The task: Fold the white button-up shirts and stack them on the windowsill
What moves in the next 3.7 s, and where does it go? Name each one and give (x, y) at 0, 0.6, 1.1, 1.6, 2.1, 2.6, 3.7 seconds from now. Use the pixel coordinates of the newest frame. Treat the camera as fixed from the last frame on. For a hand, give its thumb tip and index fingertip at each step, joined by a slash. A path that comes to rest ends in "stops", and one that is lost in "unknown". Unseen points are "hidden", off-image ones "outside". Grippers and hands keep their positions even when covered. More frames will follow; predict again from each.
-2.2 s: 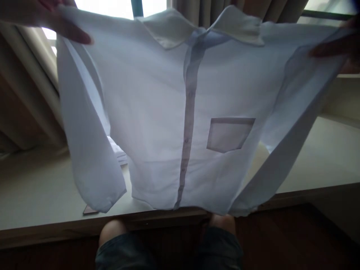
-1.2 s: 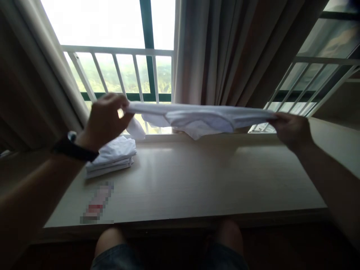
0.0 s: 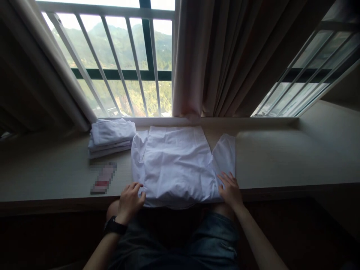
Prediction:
left hand: (142, 192)/(145, 186) (148, 175)/(149, 167) (149, 173)/(152, 166) (146, 173)/(145, 166) (159, 173)/(159, 164) (153, 173)/(152, 163) (155, 172)/(153, 165)
right hand: (221, 185)/(216, 176) (208, 172)/(210, 165) (181, 155)/(181, 150) (172, 149)/(175, 144) (170, 151)/(171, 146) (152, 136)/(154, 138) (191, 154)/(193, 149)

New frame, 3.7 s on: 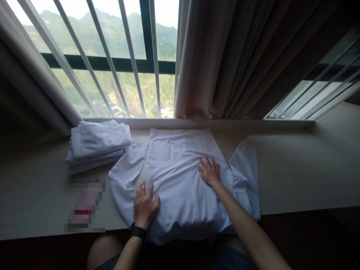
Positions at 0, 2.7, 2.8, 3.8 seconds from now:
right hand: (199, 166)/(200, 159) (301, 236)/(301, 235) (288, 227)/(292, 230) (180, 152)/(181, 146)

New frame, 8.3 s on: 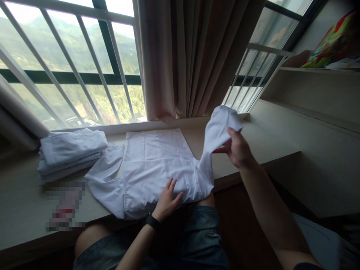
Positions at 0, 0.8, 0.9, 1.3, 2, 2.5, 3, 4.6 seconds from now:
right hand: (226, 127)/(220, 125) (197, 136)/(192, 135) (197, 133)/(192, 133) (176, 128)/(175, 124) (181, 158)/(181, 154) (193, 161)/(193, 161) (191, 162)/(192, 162) (191, 164)/(192, 158)

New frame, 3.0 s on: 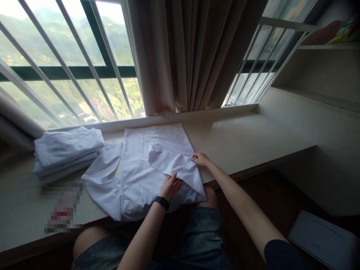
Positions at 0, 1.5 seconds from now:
left hand: (176, 172)/(175, 174) (150, 141)/(147, 137)

